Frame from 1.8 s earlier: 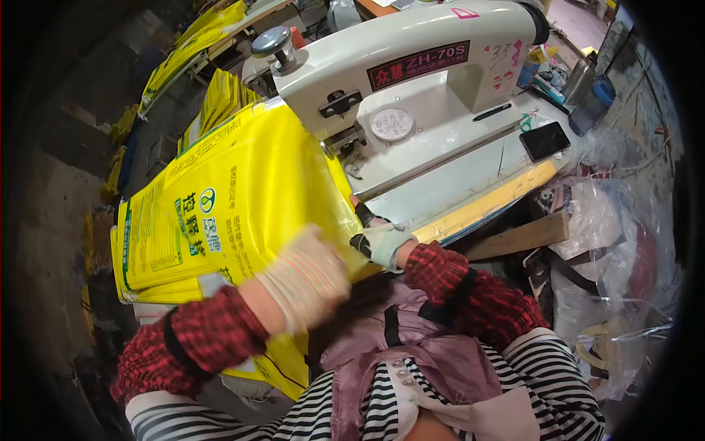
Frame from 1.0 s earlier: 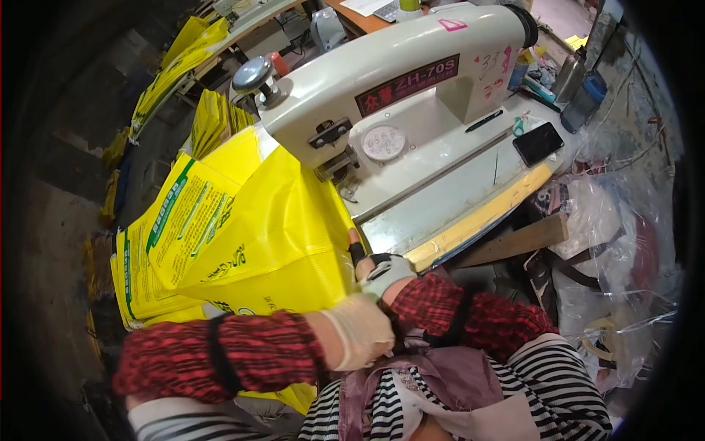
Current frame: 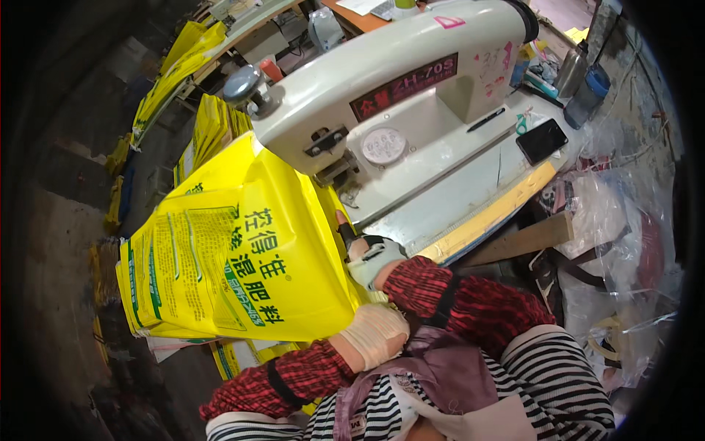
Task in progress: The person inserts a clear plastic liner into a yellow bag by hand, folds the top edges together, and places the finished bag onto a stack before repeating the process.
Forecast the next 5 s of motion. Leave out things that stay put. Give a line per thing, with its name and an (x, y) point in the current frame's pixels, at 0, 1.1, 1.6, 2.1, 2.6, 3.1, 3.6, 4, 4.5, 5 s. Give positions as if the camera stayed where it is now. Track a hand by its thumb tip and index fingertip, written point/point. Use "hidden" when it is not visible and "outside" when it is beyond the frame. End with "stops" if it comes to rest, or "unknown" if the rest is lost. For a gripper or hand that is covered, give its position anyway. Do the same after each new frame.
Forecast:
yellow printed bag with clear liner: (248, 254) (246, 248) (247, 253) (249, 255) (248, 253) (247, 249) (235, 230) (219, 231) (240, 267) (110, 229)
left hand: (391, 342)/(389, 335) (309, 247)/(308, 238) (333, 287)/(325, 275) (356, 278)/(357, 278) (357, 279)/(358, 275) (385, 341)/(364, 324) (368, 291)/(356, 281) (328, 218)/(322, 220) (299, 324)/(272, 297) (84, 328)/(75, 323)
right hand: (352, 262)/(348, 225) (353, 299)/(349, 282) (373, 310)/(358, 304) (379, 296)/(368, 279) (364, 272)/(359, 262) (367, 281)/(362, 277) (353, 250)/(362, 243) (345, 234)/(348, 244) (318, 216)/(310, 202) (315, 205)/(306, 184)

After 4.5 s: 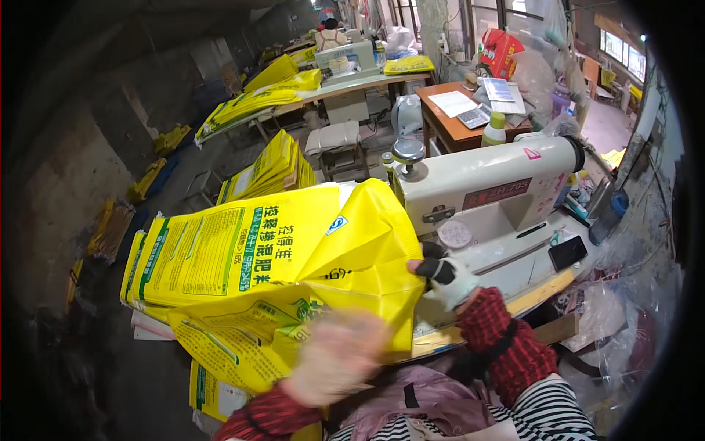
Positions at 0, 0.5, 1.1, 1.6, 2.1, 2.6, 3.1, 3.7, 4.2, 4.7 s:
yellow printed bag with clear liner: (319, 289) (159, 390) (251, 364) (293, 352) (322, 360) (306, 374) (263, 371) (221, 417) (249, 400) (243, 387)
left hand: (360, 352)/(353, 320) (121, 261)/(113, 248) (192, 371)/(187, 360) (285, 295)/(267, 289) (304, 295)/(267, 290) (290, 436)/(265, 424) (306, 440)/(317, 435) outside outside (269, 412)/(263, 412)
right hand: (410, 268)/(402, 256) (435, 253)/(428, 238) (370, 373)/(368, 350) (391, 353)/(384, 343) (399, 341)/(385, 335) (389, 351)/(387, 329) (388, 349)/(394, 329) (312, 410)/(305, 396) (332, 375)/(329, 366) (341, 392)/(347, 386)

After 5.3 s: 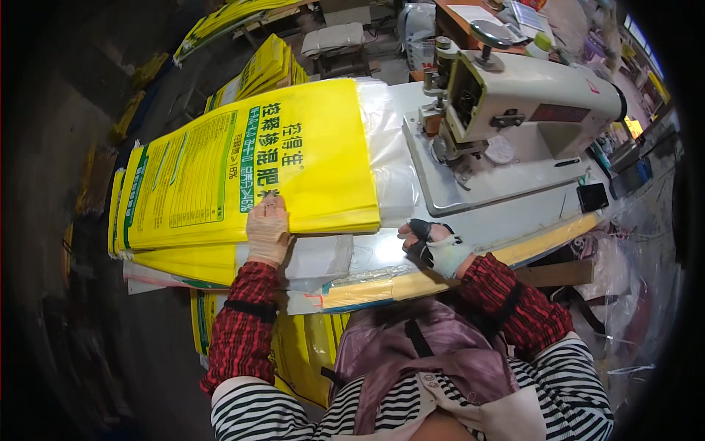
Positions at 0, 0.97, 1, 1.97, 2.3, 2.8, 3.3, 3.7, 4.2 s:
yellow printed bag with clear liner: (251, 165) (242, 198) (242, 198) (246, 207) (252, 206) (258, 227) (267, 229) (259, 230) (242, 246)
stack of yellow printed bags: (251, 182) (297, 141) stops
left hand: (281, 217)/(277, 197) (374, 227)/(361, 225) (371, 229)/(360, 230) (315, 220)/(323, 226) (273, 225)/(286, 231) (301, 314)/(289, 324) (279, 340)/(277, 339) (278, 361)/(278, 360) (326, 391)/(317, 377)
right hand: (408, 245)/(402, 239) (415, 254)/(423, 259) (416, 252)/(422, 257) (373, 247)/(362, 234) (413, 245)/(413, 228) (374, 261)/(381, 252) (425, 205)/(427, 191) (408, 183)/(407, 172) (362, 248)/(350, 239)

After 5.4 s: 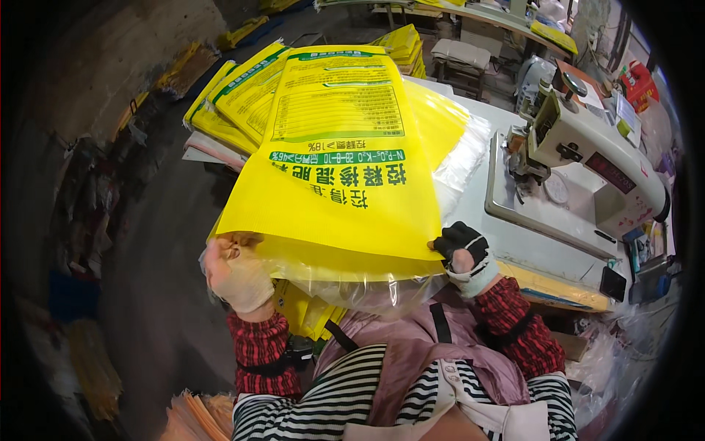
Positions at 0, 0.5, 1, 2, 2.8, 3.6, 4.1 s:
yellow printed bag with clear liner: (336, 165) (425, 158) (433, 170) (435, 156) (440, 155) (459, 149) (453, 143)
left hand: (217, 232)/(239, 225) (455, 83)/(444, 85) (485, 177)/(483, 175) (450, 247)/(442, 242) (473, 292)/(473, 285) (480, 267)/(481, 252) (479, 278)/(475, 260)
right hand: (441, 255)/(436, 246) (446, 290)/(443, 275) (491, 302)/(503, 272) (482, 229)/(491, 201) (469, 241)/(471, 236) (475, 234)/(481, 223) (467, 243)/(472, 238)

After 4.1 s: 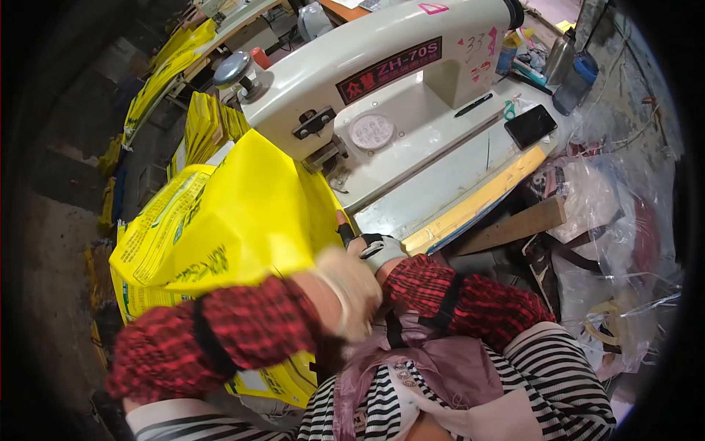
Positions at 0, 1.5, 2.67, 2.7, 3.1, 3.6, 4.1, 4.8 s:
yellow printed bag with clear liner: (242, 220) (246, 230) (236, 235) (232, 238) (229, 245) (225, 242) (229, 240) (237, 239)
left hand: (351, 315)/(336, 301) (355, 306)/(358, 282) (330, 340)/(319, 330) (339, 347)/(328, 332) (339, 272)/(342, 279) (318, 296)/(308, 276) (326, 254)/(314, 250) (369, 287)/(355, 278)
right hand: (347, 259)/(351, 244) (350, 269)/(345, 241) (333, 244)/(329, 228) (333, 244)/(334, 230) (338, 230)/(338, 198) (350, 289)/(343, 279) (356, 294)/(353, 281) (349, 256)/(350, 248)

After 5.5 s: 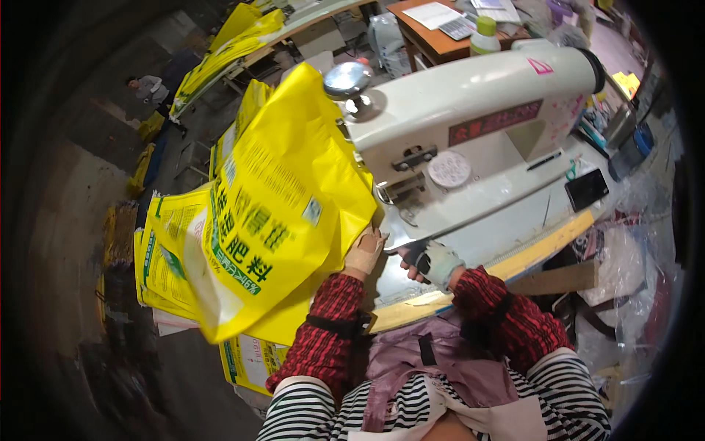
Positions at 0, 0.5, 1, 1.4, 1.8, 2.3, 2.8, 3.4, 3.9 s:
yellow printed bag with clear liner: (270, 215) (254, 242) (226, 249) (221, 273) (238, 278) (243, 296) (251, 283) (247, 362) (276, 368)
left hand: (389, 234)/(377, 220) (399, 308)/(397, 291) (225, 281)/(213, 271) (237, 341)/(254, 313) (297, 350)/(308, 339) (312, 381)/(316, 382) (312, 376)/(315, 377) (320, 429)/(322, 431) (332, 423)/(337, 421)
right hand: (401, 252)/(400, 260) (371, 263)/(374, 248) (358, 303)/(352, 298) (336, 367)/(324, 355) (328, 350)/(313, 344) (356, 262)/(358, 253) (376, 286)/(383, 267) (329, 361)/(324, 347) (334, 352)/(332, 346)

